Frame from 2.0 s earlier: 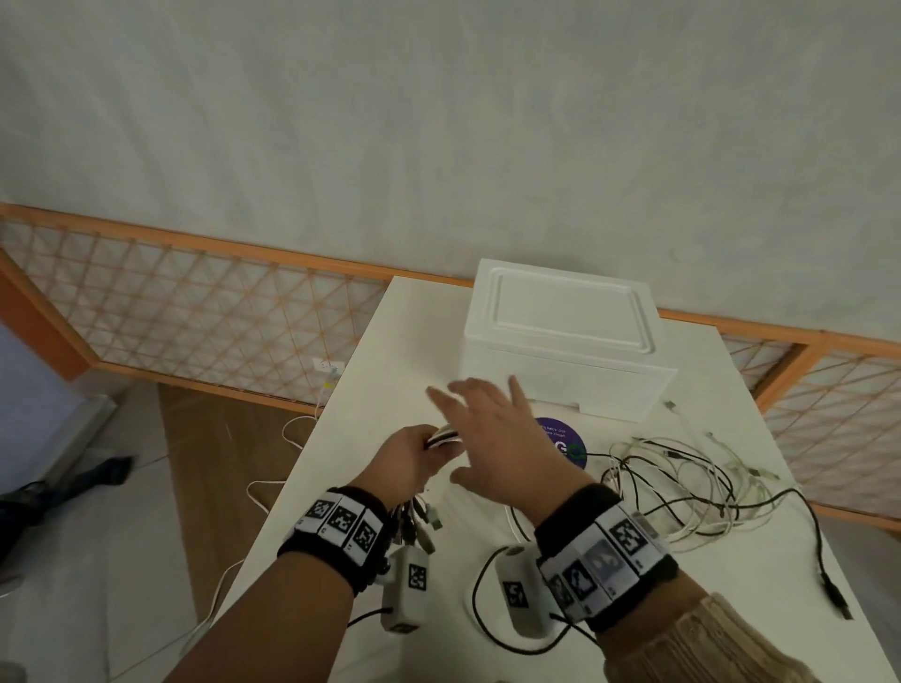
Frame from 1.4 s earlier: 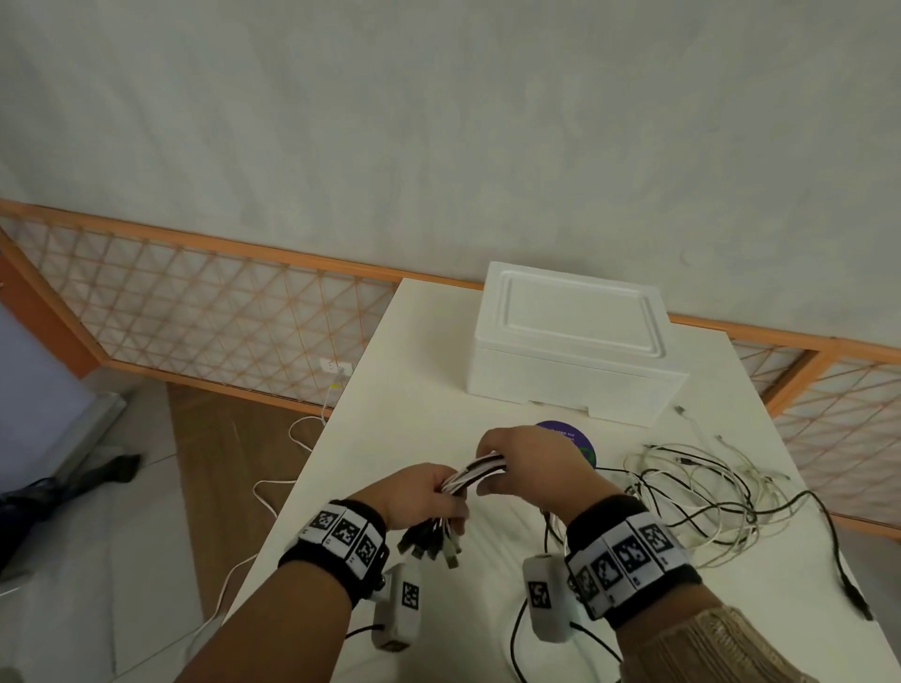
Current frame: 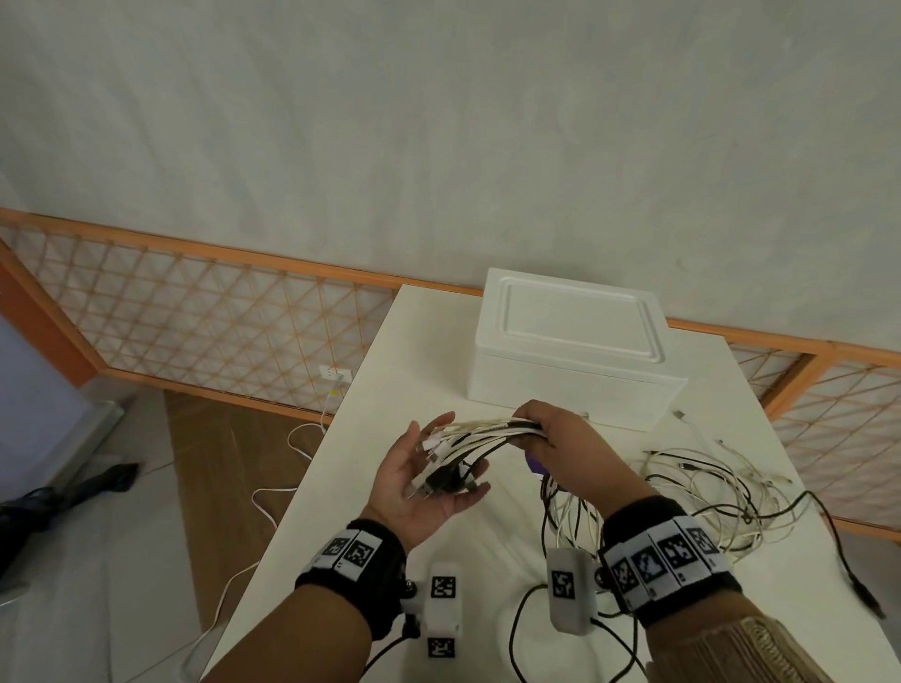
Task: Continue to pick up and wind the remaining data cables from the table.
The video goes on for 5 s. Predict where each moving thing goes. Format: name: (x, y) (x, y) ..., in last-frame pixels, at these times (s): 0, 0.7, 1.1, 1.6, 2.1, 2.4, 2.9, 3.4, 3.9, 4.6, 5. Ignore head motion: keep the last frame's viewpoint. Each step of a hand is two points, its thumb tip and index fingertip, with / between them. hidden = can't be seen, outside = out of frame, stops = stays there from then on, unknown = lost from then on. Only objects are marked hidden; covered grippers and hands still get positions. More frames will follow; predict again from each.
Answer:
bundle of black and white data cables: (481, 438) (472, 441) (460, 443) (436, 451) (430, 450) (428, 452) (431, 460) (431, 458) (445, 458) (482, 458) (484, 461)
left hand: (426, 423)/(461, 419) (431, 431)/(442, 426) (424, 431)/(437, 426) (434, 426)/(438, 412) (413, 445)/(429, 418) (407, 406)/(424, 411) (426, 436)/(432, 442) (419, 439)/(423, 444) (428, 425)/(431, 435) (471, 473)/(472, 423) (481, 511)/(491, 458)
right hand: (509, 435)/(511, 434) (510, 446)/(507, 432) (494, 470)/(469, 417) (455, 436)/(458, 438) (450, 444)/(453, 444) (451, 445)/(449, 440) (454, 453)/(451, 447) (451, 452)/(446, 445) (474, 455)/(477, 457) (514, 483)/(511, 471) (502, 461)/(500, 460)

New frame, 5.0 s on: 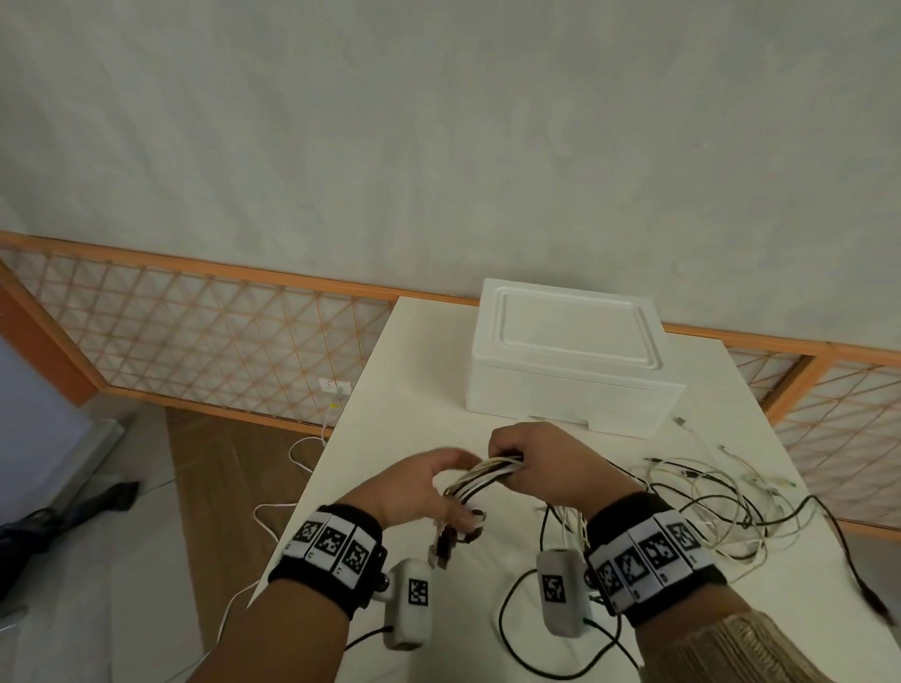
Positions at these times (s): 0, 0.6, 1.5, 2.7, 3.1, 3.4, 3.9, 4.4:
bundle of black and white data cables: (481, 475) (479, 465) (462, 442) (468, 443) (458, 447) (456, 447) (454, 444) (461, 459)
left hand: (479, 526)/(489, 471) (493, 500)/(480, 516) (473, 446)/(492, 440) (468, 434)/(493, 446) (456, 429)/(454, 461) (446, 421)/(445, 457) (456, 445)/(442, 464) (475, 485)/(451, 505)
right hand: (500, 474)/(497, 474) (477, 473)/(477, 458) (479, 471)/(501, 431) (456, 525)/(454, 533) (461, 569)/(461, 515) (460, 551)/(433, 503) (476, 455)/(473, 424) (472, 456)/(474, 447)

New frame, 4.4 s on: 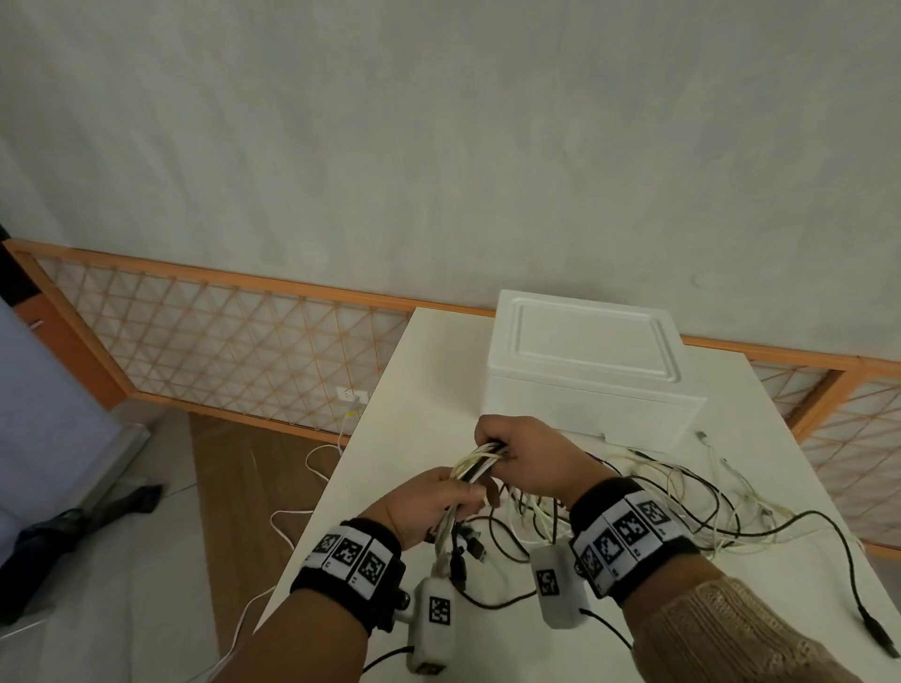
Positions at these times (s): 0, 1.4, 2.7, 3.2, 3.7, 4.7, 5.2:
bundle of black and white data cables: (476, 468) (475, 480) (503, 471) (510, 479) (511, 460) (500, 476) (490, 463)
left hand: (489, 494)/(465, 513) (480, 444)/(482, 398) (520, 467)/(532, 453) (520, 495)/(488, 476) (502, 471)/(471, 470) (499, 480)/(468, 477) (455, 471)/(430, 492)
right hand: (487, 465)/(488, 456) (497, 499)/(508, 505) (528, 486)/(524, 467) (555, 484)/(548, 472) (557, 398)/(560, 420) (561, 493)/(529, 466) (668, 434)/(678, 431)

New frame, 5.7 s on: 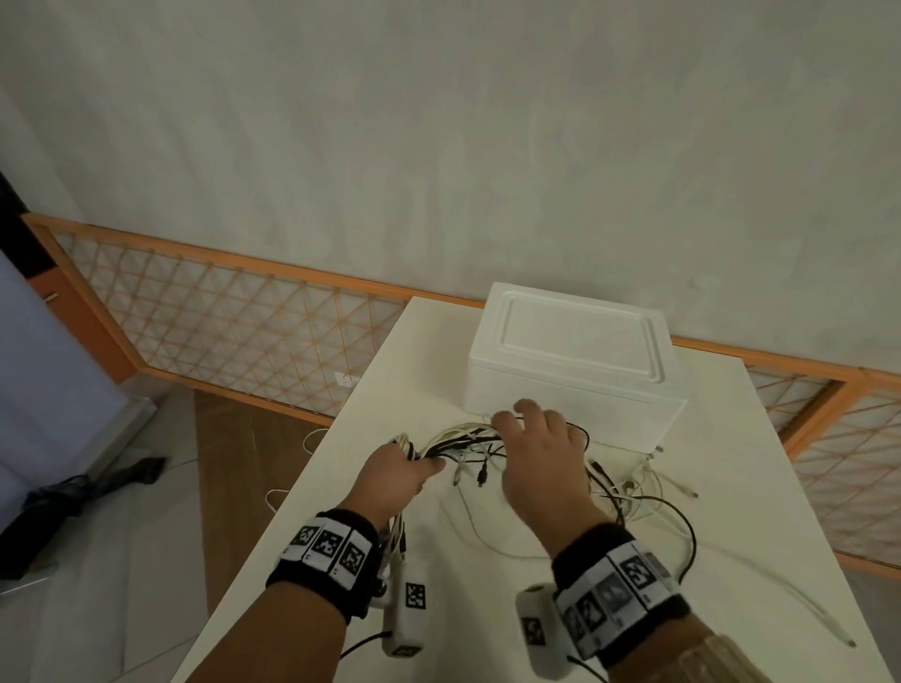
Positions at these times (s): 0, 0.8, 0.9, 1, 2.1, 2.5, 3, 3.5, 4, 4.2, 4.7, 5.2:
bundle of black and white data cables: (448, 448) (399, 291) (396, 282) (395, 281) (332, 339) (279, 343) (363, 349) (431, 387) (438, 407) (441, 404) (453, 428) (469, 451)
left hand: (440, 459)/(417, 474) (385, 274)/(376, 285) (378, 253)/(365, 268) (375, 251)/(361, 267) (308, 307)/(298, 325) (254, 314)/(246, 332) (350, 315)/(338, 331) (454, 378)/(440, 406) (464, 420)/(458, 439) (461, 412)/(452, 432) (472, 450)/(457, 456) (495, 491)/(495, 516)
right hand: (529, 466)/(503, 420) (539, 538)/(552, 513) (593, 504)/(603, 523) (643, 488)/(645, 525) (707, 497)/(729, 453) (792, 647)/(828, 593) (674, 443)/(709, 400) (448, 451)/(479, 341) (485, 420)/(481, 370) (484, 412)/(487, 364) (475, 456)/(460, 408) (449, 414)/(461, 416)

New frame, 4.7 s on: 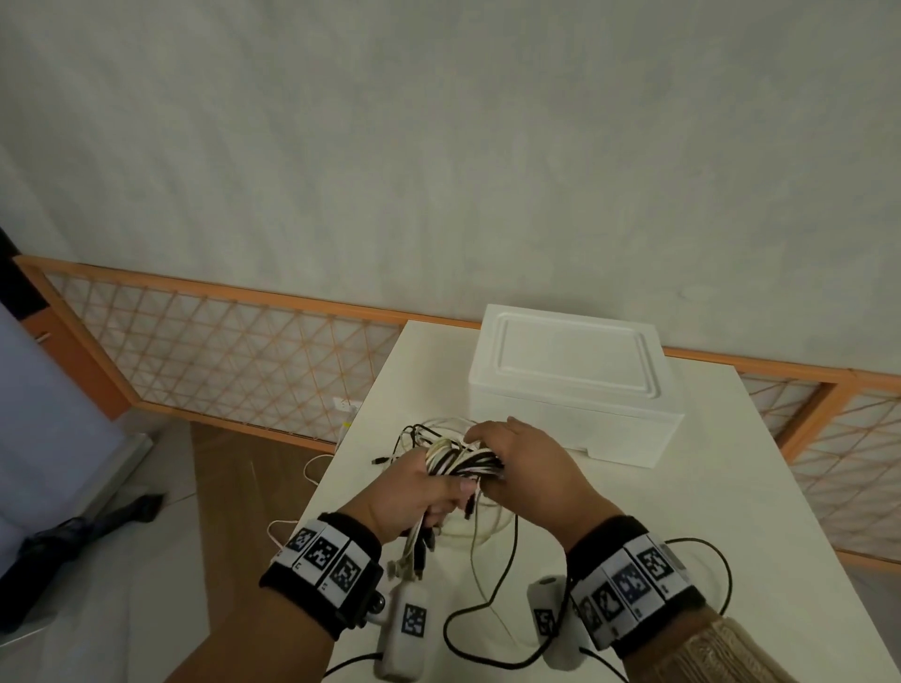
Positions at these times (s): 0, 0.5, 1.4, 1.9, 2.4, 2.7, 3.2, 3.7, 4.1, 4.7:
bundle of black and white data cables: (458, 460) (475, 486) (442, 474) (437, 460) (445, 453) (432, 440) (441, 459) (452, 480) (437, 488) (420, 460)
left hand: (478, 484)/(463, 490) (503, 528)/(505, 552) (472, 485)/(500, 437) (471, 461)/(489, 423) (471, 461)/(488, 398) (457, 449)/(477, 389) (457, 471)/(465, 408) (488, 535)/(478, 495) (462, 514)/(462, 477) (435, 490)/(436, 459)
right hand: (481, 487)/(462, 439) (453, 449)/(464, 449) (477, 493)/(470, 481) (468, 505)/(473, 501) (490, 505)/(469, 472) (502, 551)/(451, 442) (489, 526)/(473, 500) (480, 528)/(481, 482) (519, 437)/(491, 481) (492, 458)/(506, 486)

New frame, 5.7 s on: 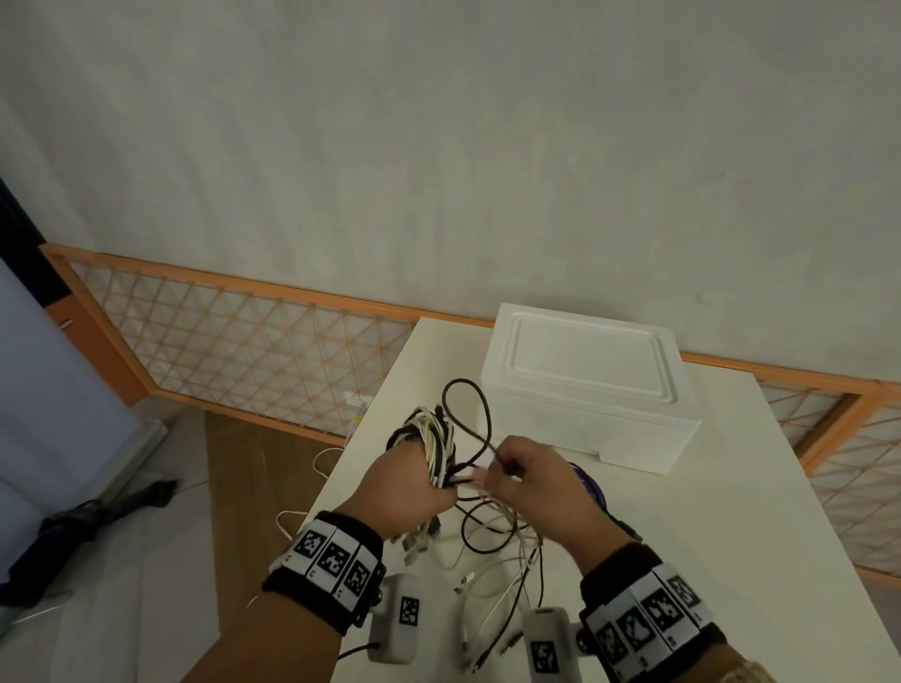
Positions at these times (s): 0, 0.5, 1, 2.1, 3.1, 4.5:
bundle of black and white data cables: (436, 451) (333, 427) (314, 407) (454, 403) (462, 437) (435, 411)
left hand: (454, 489)/(444, 484) (367, 452)/(351, 468) (359, 422)/(339, 437) (476, 466)/(477, 425) (477, 474)/(465, 465) (459, 445)/(447, 447)
right hand: (471, 467)/(495, 479) (561, 478)/(579, 491) (563, 536)/(583, 479) (507, 481)/(506, 389) (581, 551)/(582, 531) (533, 485)/(534, 473)

